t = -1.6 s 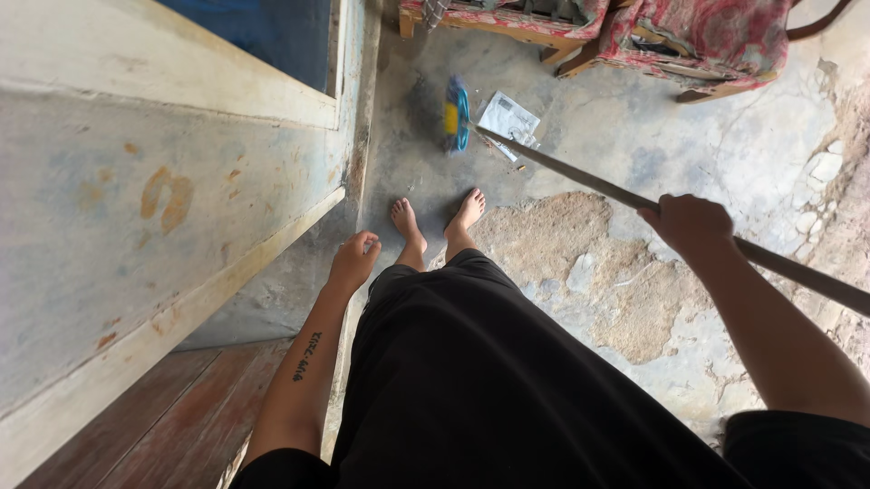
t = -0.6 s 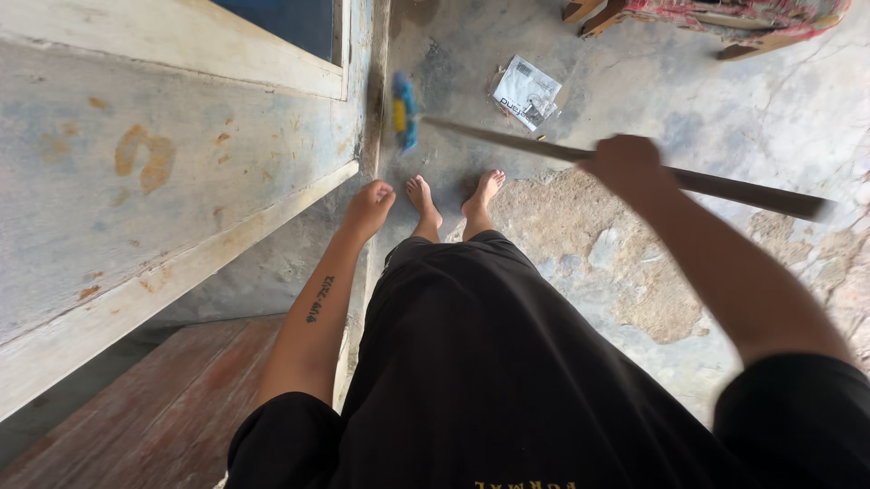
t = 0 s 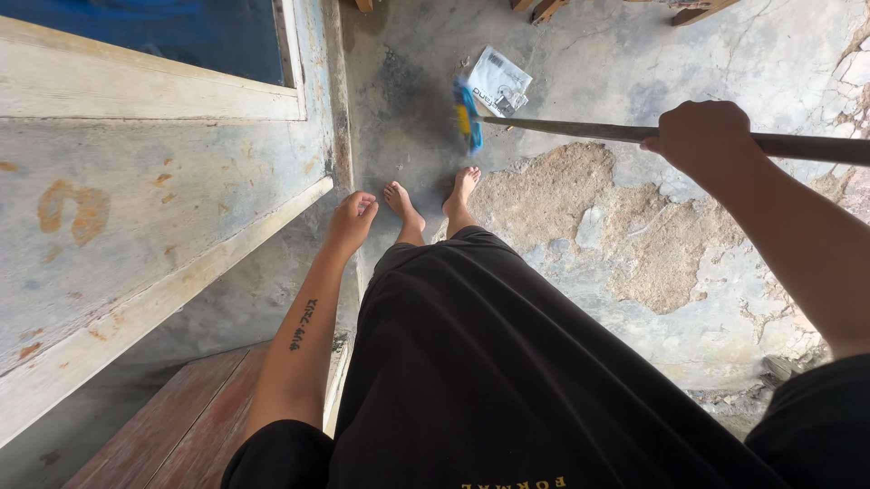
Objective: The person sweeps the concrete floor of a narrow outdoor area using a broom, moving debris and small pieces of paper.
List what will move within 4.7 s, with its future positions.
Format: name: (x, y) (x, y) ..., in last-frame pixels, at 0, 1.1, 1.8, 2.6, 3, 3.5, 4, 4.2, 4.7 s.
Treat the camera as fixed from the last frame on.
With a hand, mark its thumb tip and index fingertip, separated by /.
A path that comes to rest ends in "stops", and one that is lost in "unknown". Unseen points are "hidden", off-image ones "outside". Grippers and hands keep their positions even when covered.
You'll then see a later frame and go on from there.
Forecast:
wooden-handled broom with blue and yellow head: (618, 133) (455, 204) (536, 162) (601, 202) (652, 225) (534, 270) (633, 237) (605, 270) (653, 269)
left hand: (375, 204)/(372, 199) (584, 309)/(569, 290) (504, 262)/(493, 244) (709, 281)/(708, 266) (729, 224)/(710, 216) (593, 299)/(582, 279) (701, 300)/(698, 281) (660, 305)/(658, 284) (676, 336)/(672, 314)
right hand: (644, 154)/(693, 155) (446, 195)/(446, 205) (542, 186)/(535, 182) (545, 146)/(516, 165) (563, 206)/(591, 184) (491, 254)/(496, 254) (570, 202)/(576, 208) (547, 245)/(551, 245) (592, 229)/(598, 236)

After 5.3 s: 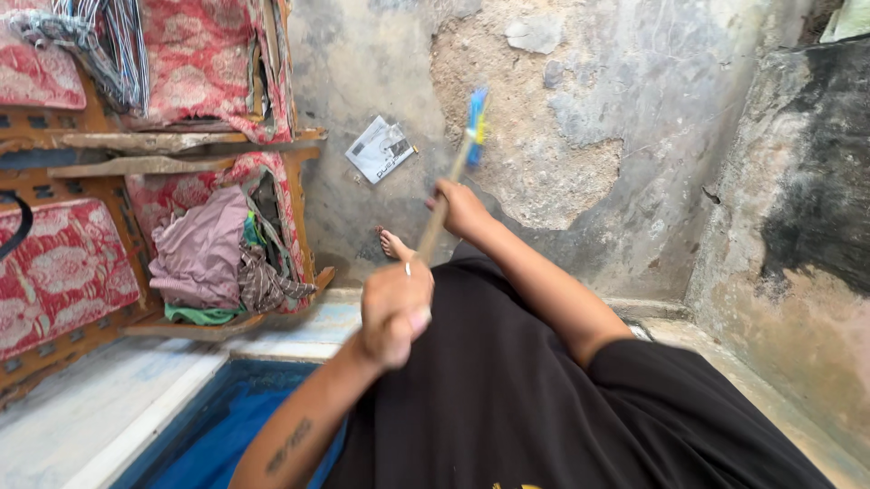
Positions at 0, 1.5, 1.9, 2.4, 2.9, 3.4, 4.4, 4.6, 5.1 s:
wooden-handled broom with blue and yellow head: (443, 204) (434, 221) (429, 271) (441, 316) (438, 280) (452, 234) (474, 129) (472, 132) (429, 207)
white printed plastic packet: (379, 149) (379, 149) (379, 149) (379, 149) (379, 149) (379, 149) (448, 36) (450, 21) (450, 7)
left hand: (423, 323)/(417, 325) (463, 443)/(434, 421) (457, 409)/(446, 415) (540, 466)/(521, 472) (512, 355)/(496, 360) (524, 293)/(509, 299) (554, 211)/(541, 216) (573, 223)/(561, 226) (494, 250)/(488, 255)
right hand: (429, 203)/(433, 200) (409, 235)/(415, 225) (415, 295)/(419, 268) (458, 330)/(445, 322) (442, 281)/(435, 280) (451, 240)/(446, 239) (474, 149)/(465, 146) (480, 157)/(467, 156) (431, 230)/(424, 229)

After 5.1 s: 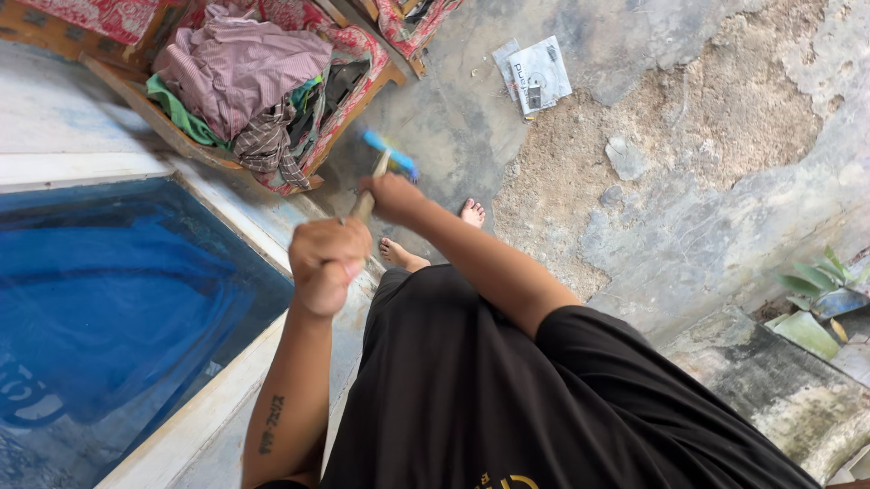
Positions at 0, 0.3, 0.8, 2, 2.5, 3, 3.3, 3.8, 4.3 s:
wooden-handled broom with blue and yellow head: (372, 187) (393, 158) (447, 159) (478, 89) (503, 97) (530, 149) (502, 147) (535, 123) (511, 103)
white printed plastic packet: (540, 75) (540, 75) (540, 75) (571, 41) outside stops
small grey translucent wrapper: (506, 61) (506, 61) (506, 61) (527, 41) (647, 11) stops
left hand: (351, 269)/(346, 267) (324, 255)/(324, 251) (291, 352)/(283, 345) (389, 117)/(370, 97) (403, 172)/(383, 147) (515, 269)/(491, 255) (514, 205)/(505, 221) (538, 163)/(530, 182) (491, 164)/(481, 185)
right hand: (370, 204)/(366, 198) (389, 173)/(387, 164) (417, 176)/(439, 163) (458, 87)/(464, 98) (466, 100)/(474, 109) (471, 163)/(497, 153) (460, 160)/(459, 151) (505, 139)/(502, 131) (471, 132)/(472, 124)

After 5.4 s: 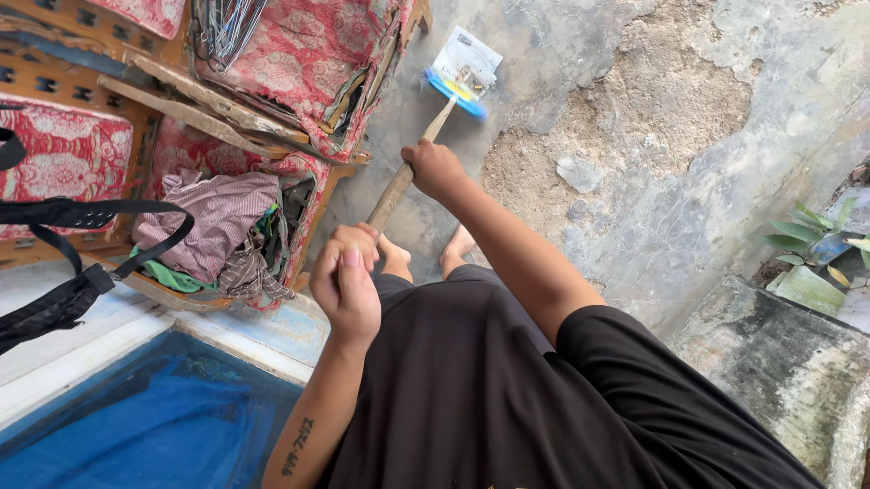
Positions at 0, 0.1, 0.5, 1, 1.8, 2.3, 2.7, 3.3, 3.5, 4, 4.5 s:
wooden-handled broom with blue and yellow head: (415, 160) (425, 157) (511, 151) (524, 124) (520, 169) (534, 159) (529, 156) (544, 321) (538, 368) (566, 367) (566, 421)
white printed plastic packet: (465, 62) (476, 50) stops
left hand: (354, 247)/(358, 269) (361, 266)/(365, 284) (450, 259)/(441, 272) (499, 247)/(479, 255) (512, 239)/(483, 221) (494, 243)/(469, 225) (417, 275)/(399, 259) (503, 391)/(496, 359) (529, 395)/(526, 362) (573, 396)/(563, 367) (609, 476)/(603, 438)
right hand: (413, 168)/(412, 165) (421, 172)/(420, 165) (495, 163)/(500, 155) (493, 137)/(499, 128) (489, 174)/(498, 168) (500, 157)/(510, 152) (476, 145)/(488, 146) (511, 290)/(519, 291) (502, 341)/(511, 344) (533, 329)/(532, 335) (535, 379)/(528, 386)

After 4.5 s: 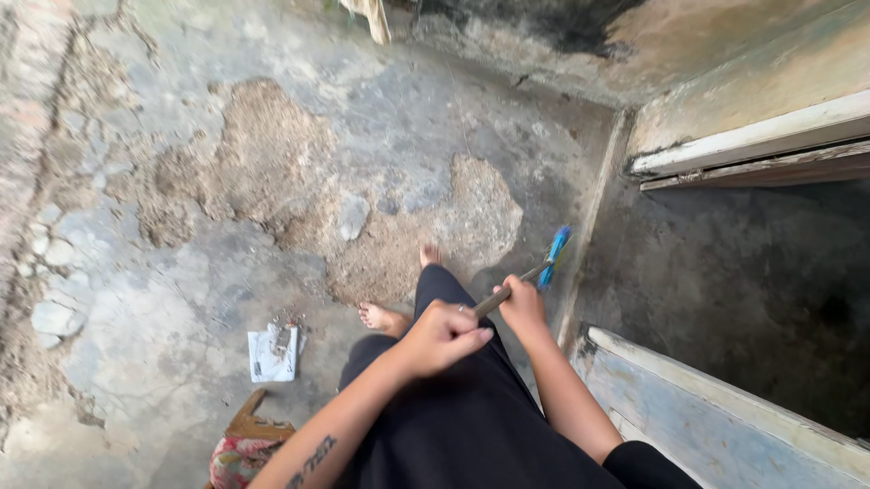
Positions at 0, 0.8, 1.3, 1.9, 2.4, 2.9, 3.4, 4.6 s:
wooden-handled broom with blue and yellow head: (500, 295) (487, 83) (355, 110) (391, 102) (337, 50) (315, 74) (302, 101) (309, 121)
bent white plastic strip: hidden hidden hidden hidden (267, 78) (239, 81) (211, 118) (233, 185)
left hand: (487, 337)/(453, 344) (462, 108)/(456, 119) (341, 182)/(342, 193) (377, 111)/(366, 133) (417, 14)/(398, 43) (416, 12)/(402, 37) (394, 30)/(383, 55) (392, 63)/(383, 86)
right hand: (495, 287)/(505, 288) (481, 82)/(486, 82) (366, 136)/(366, 125) (409, 128)/(412, 118) (368, 97)/(366, 92) (343, 123)/(343, 116) (335, 148)/(334, 139) (337, 163)/(335, 154)

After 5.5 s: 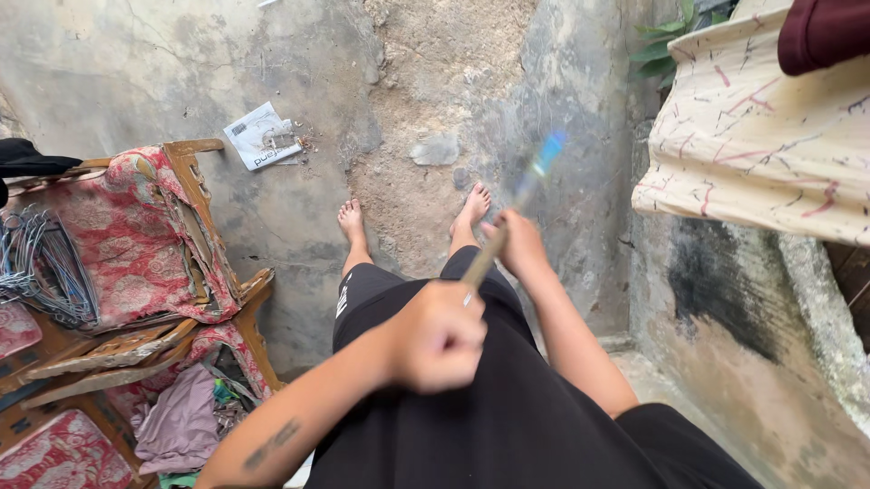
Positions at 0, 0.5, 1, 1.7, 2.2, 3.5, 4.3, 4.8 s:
wooden-handled broom with blue and yellow head: (500, 234) (555, 145) (662, 191) (586, 32) (671, 63) outside outside outside
left hand: (468, 360)/(440, 351) (631, 319)/(610, 320) (693, 218)/(661, 216) (578, 114)/(547, 109) (700, 66)/(670, 77) outside outside outside/(757, 19)
right hand: (484, 229)/(499, 225) (511, 165)/(524, 158) (628, 190)/(638, 192) (566, 50)/(556, 66) (639, 76)/(646, 80) outside (634, 10)/outside (581, 22)/(585, 24)

